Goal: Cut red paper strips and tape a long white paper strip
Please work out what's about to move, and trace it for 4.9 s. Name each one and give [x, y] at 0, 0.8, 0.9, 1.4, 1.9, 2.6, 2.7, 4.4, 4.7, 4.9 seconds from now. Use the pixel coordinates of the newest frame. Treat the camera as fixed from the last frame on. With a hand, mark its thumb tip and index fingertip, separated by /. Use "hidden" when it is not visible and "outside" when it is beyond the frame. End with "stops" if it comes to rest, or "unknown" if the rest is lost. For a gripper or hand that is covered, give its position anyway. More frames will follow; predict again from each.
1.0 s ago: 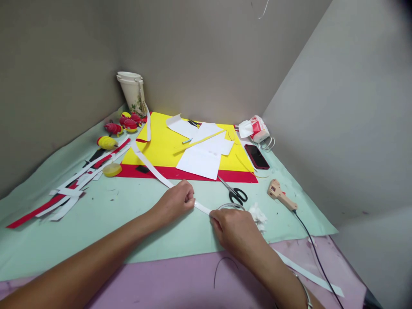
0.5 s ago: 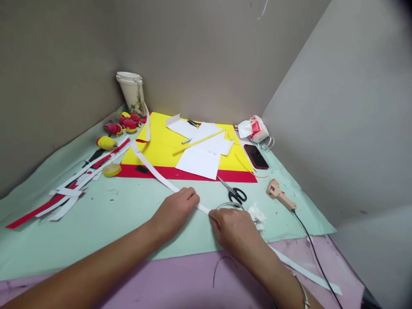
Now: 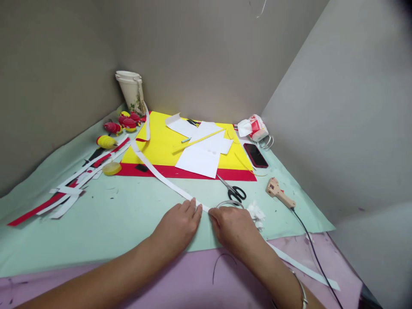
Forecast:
long white paper strip: [205, 209] [205, 208] [206, 208] [214, 213] [216, 214] [213, 212] [213, 211] [209, 205] stops
thin white tape roll: [229, 204] [232, 204] [231, 204] [224, 208] [225, 205] [212, 194] [212, 192] [201, 186] stops
black-handled scissors: [230, 189] [230, 189] [230, 189] [230, 189] [230, 189] [230, 189] [229, 189] [206, 233] [207, 231] [208, 230]
left hand: [188, 219]/[200, 207] [191, 226]/[208, 210] [191, 226]/[209, 210] [200, 221]/[212, 212] [212, 220]/[213, 205] [208, 206]/[208, 209] [207, 204]/[207, 206] [202, 197]/[198, 200] stops
right hand: [216, 217]/[217, 225] [220, 217]/[215, 217] [222, 216]/[216, 216] [229, 208]/[217, 202] [231, 197]/[225, 189] [237, 196]/[234, 188] [237, 197]/[233, 191] [216, 240]/[197, 235] unknown

